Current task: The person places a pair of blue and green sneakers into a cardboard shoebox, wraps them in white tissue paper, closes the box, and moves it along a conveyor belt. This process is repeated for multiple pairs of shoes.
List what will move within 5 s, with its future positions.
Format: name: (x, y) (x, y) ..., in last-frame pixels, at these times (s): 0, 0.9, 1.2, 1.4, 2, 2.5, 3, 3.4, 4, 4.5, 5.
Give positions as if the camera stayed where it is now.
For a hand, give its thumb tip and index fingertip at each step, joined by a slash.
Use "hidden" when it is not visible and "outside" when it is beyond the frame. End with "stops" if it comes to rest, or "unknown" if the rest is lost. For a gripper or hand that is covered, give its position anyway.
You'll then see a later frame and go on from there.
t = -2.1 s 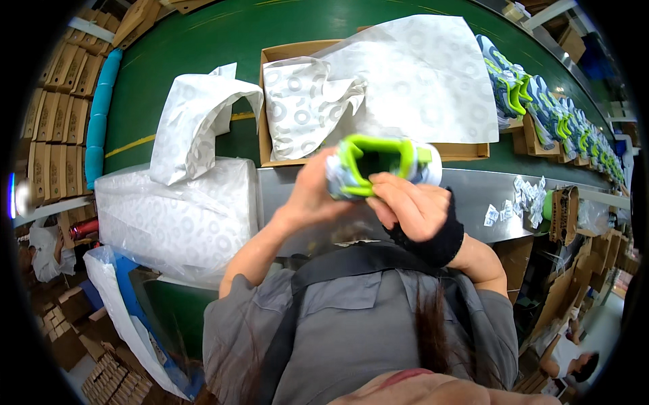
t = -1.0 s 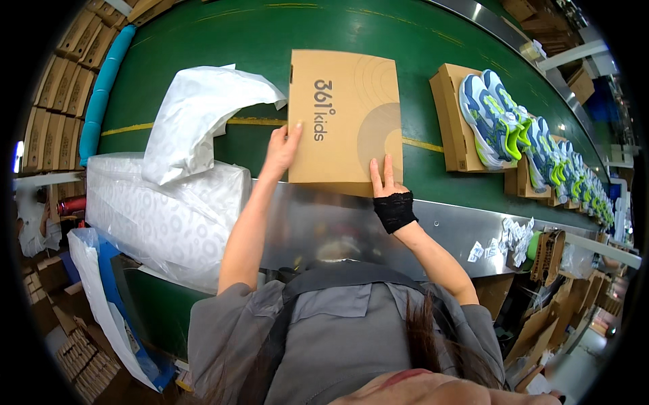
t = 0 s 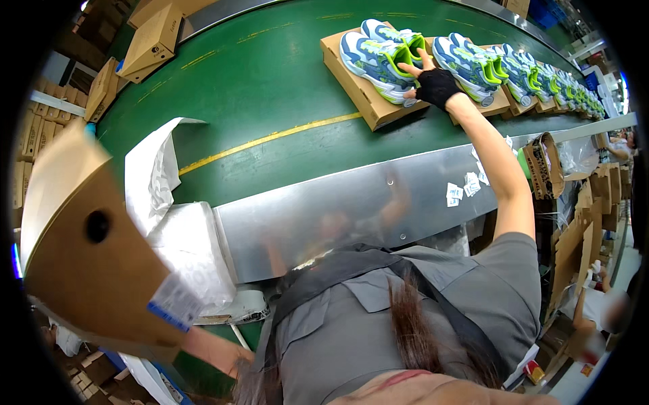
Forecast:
brown 361 kids shoebox: (96, 248) (191, 354) hidden hidden hidden hidden hidden hidden hidden hidden hidden
brown 361 kids shoebox: (373, 79) (373, 79) (378, 70) (369, 74) (253, 127) (257, 143) stops
blue and green sneaker: (377, 67) (305, 238) (317, 236) (317, 236) (317, 236) (317, 236) (317, 236) (317, 236) (309, 236) (275, 100) (275, 161)
blue and green sneaker: (396, 45) (310, 196) (320, 203) (314, 201) stops
white patterned tissue sheet: (152, 172) (152, 172) (152, 172) (152, 172) (152, 172) (142, 151) (238, 82) (307, 79) (318, 93) (275, 98) (288, 84)
small white desiccant packet: hidden hidden hidden hidden (340, 99) (235, 125) hidden hidden hidden hidden hidden
left hand: (125, 304)/(123, 284) (289, 174)/(284, 167) (333, 176)/(323, 173) (333, 143)/(313, 112) (228, 156)/(193, 140) (164, 155)/(159, 150) (287, 131)/(274, 91) (227, 127)/(201, 115) (221, 158)/(220, 155) (187, 166)/(187, 160) (269, 136)/(263, 122)
right hand: (407, 97)/(400, 64) (337, 223)/(332, 206) (377, 118)/(373, 98) (364, 129)/(369, 96) (344, 113)/(352, 73) (308, 147)/(301, 111) (372, 54)/(387, 48) (480, 90)/(479, 94) (344, 239)/(345, 236) (280, 132)/(287, 118) (325, 131)/(327, 116)

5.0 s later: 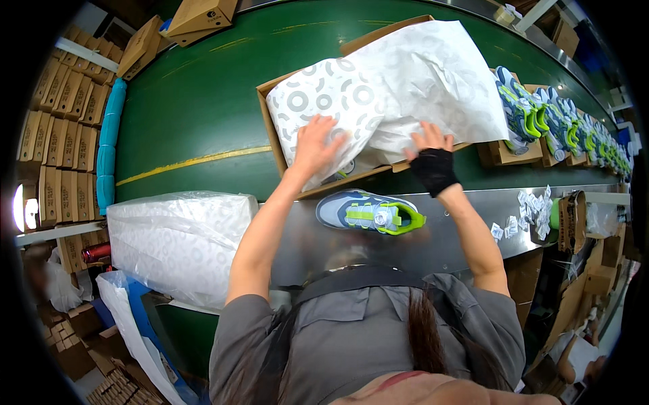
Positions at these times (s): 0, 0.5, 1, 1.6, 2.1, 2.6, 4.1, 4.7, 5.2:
brown 361 kids shoebox: (324, 127) (324, 127) (313, 123) (318, 127) (293, 152) (173, 302) hidden hidden hidden
brown 361 kids shoebox: (509, 142) (509, 142) (509, 142) (509, 142) (509, 142) (509, 142) (411, 143) (379, 149) (379, 149)
blue and green sneaker: (369, 213) (366, 214) (325, 108) hidden hidden hidden hidden hidden hidden
blue and green sneaker: (512, 109) (512, 109) (512, 109) (512, 109) (512, 109) (467, 94) (389, 250) stops
blue and green sneaker: (527, 101) (527, 101) (527, 101) (527, 101) (527, 101) (488, 81) (391, 214) stops
small white desiccant packet: hidden hidden hidden hidden hidden hidden (519, 223) (479, 163) (368, 150)
left hand: (343, 141)/(336, 123) (360, 229)/(360, 193) (323, 106)/(329, 116) (281, 143)/(278, 144) (237, 173)/(257, 159) (183, 330)/(198, 311) (380, 187)/(373, 185) (209, 239)/(197, 236) (199, 249)/(200, 254)
right hand: (406, 152)/(411, 137) (404, 208)/(400, 206) (404, 175)/(406, 161) (370, 169)/(353, 153) (417, 163)/(416, 136) (503, 129)/(511, 111) (511, 215)/(520, 214) (494, 180)/(492, 174) (462, 208)/(473, 200)

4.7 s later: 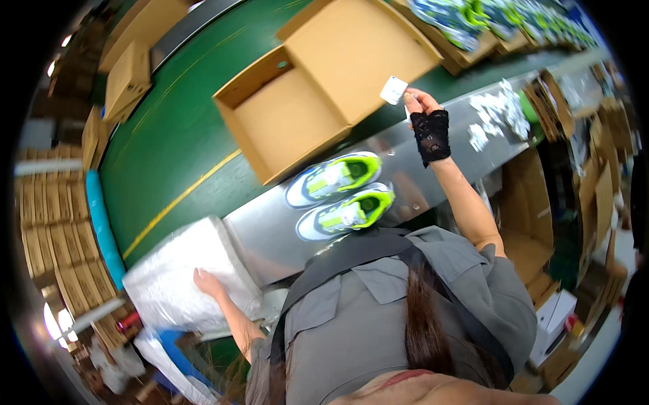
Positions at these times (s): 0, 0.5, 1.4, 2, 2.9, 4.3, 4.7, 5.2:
brown 361 kids shoebox: (284, 116) (284, 116) (284, 116) (284, 116) (284, 116) (256, 123) (265, 116) (207, 191)
blue and green sneaker: (345, 214) (345, 214) (345, 214) (345, 214) (299, 149) hidden hidden hidden
white patterned tissue sheet: hidden (193, 280) (286, 70) (325, 57) (301, 64) hidden hidden hidden
small white desiccant packet: (393, 90) (276, 134) (276, 134) (276, 134) hidden hidden hidden hidden
left hand: (201, 267)/(193, 269) (196, 279)/(200, 283) (293, 128)/(271, 111) (220, 148)/(228, 146) (295, 140)/(260, 122) (223, 157)/(238, 161) (235, 148)/(246, 151) (185, 240)/(195, 219)
right hand: (406, 97)/(405, 93) (415, 143)/(423, 131) (427, 25)/(421, 30) (405, 174)/(403, 166) (289, 150)/(280, 134) (318, 141)/(292, 136) (323, 140)/(302, 131) (400, 144)/(401, 127)

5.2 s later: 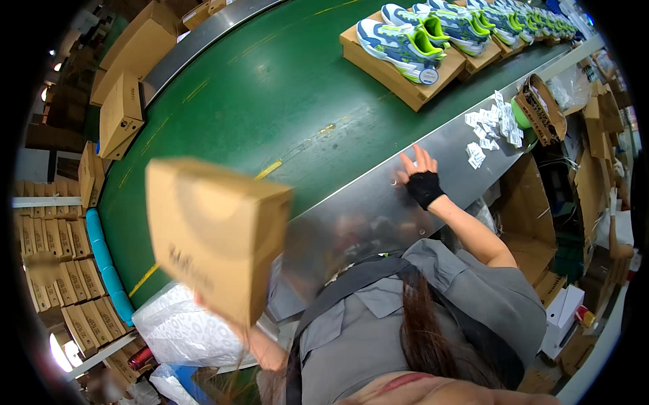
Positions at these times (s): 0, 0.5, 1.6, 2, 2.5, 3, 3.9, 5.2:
brown 361 kids shoebox: (215, 238) (246, 390) hidden hidden hidden hidden hidden hidden
brown 361 kids shoebox: (402, 63) (402, 63) (402, 63) (392, 56) (302, 114) (269, 154) (263, 160) (249, 171)
blue and green sneaker: (398, 50) (398, 50) (358, 245) stops
blue and green sneaker: (416, 26) (416, 26) (338, 212) (339, 212) (332, 214) stops
white patterned tissue sheet: hidden hidden hidden hidden hidden hidden (187, 345) (289, 128)
small white desiccant packet: (432, 166) (432, 166) (432, 166) (432, 166) (432, 166) (342, 91) (243, 192) hidden
left hand: (198, 288)/(206, 265) (240, 379)/(244, 366) (314, 199)/(302, 190) (345, 182)/(337, 192) (341, 170)/(316, 151) (260, 232)/(245, 226) (165, 355)/(171, 353) (194, 236)/(209, 239)
right hand: (401, 171)/(401, 154) (449, 122)/(447, 109) (364, 226)/(358, 212) (393, 89)/(391, 73) (411, 53)/(406, 34) (348, 126)/(339, 95) (306, 194)/(293, 190) (446, 61)/(439, 62)

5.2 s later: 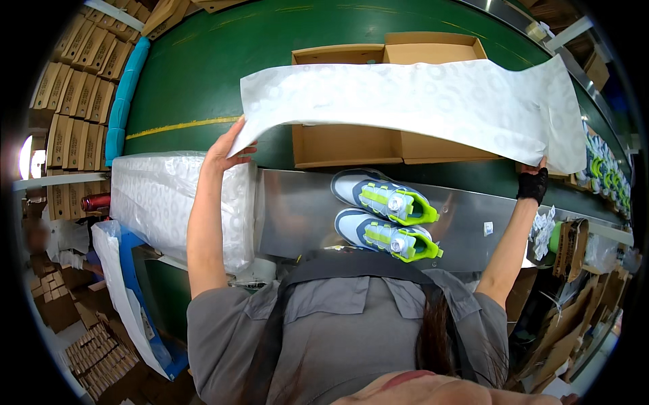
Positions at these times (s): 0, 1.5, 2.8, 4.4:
brown 361 kids shoebox: (347, 109) (347, 109) (322, 101) (213, 146)
blue and green sneaker: (387, 236) (350, 111) hidden hidden
blue and green sneaker: (384, 197) (384, 197) (331, 88) hidden
white patterned tissue sheet: (406, 101) (408, 82) (398, 76) hidden
left hand: (245, 121)/(254, 133) (314, 116)/(320, 110) (322, 82)/(333, 87) (178, 208)/(195, 183)
right hand: (545, 158)/(539, 153) (340, 127)/(343, 123) (423, 135)/(425, 136) (474, 159)/(487, 136)

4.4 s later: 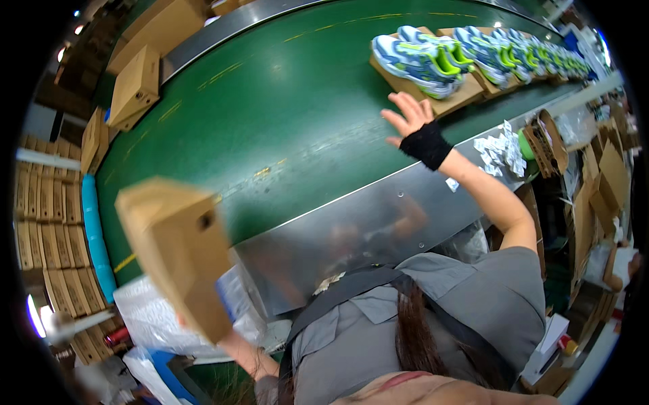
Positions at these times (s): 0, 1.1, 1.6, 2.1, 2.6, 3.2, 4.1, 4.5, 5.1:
brown 361 kids shoebox: (431, 81) (431, 81) (423, 72) (343, 118) (316, 138) (310, 134) (287, 176) stops
blue and green sneaker: (416, 66) (344, 232) (354, 252) stops
blue and green sneaker: (434, 49) (349, 185) (360, 217) (351, 217) stops
white patterned tissue sheet: hidden hidden hidden hidden hidden hidden (225, 189) (330, 146) (323, 118)
left hand: (179, 313)/(182, 287) (314, 179)/(306, 165) (375, 188)/(361, 184) (363, 183)/(349, 167) (223, 242)/(225, 236) (214, 301)/(208, 301) (246, 142)/(248, 140) (301, 208)/(287, 184) (253, 216)/(234, 193)
right hand: (392, 137)/(388, 111) (383, 242)/(362, 220) (407, 114)/(401, 93) (481, 81)/(482, 72) (438, 189)/(440, 185) (332, 189)/(321, 183) (296, 156)/(299, 161) (475, 80)/(470, 86) (481, 87)/(478, 90)

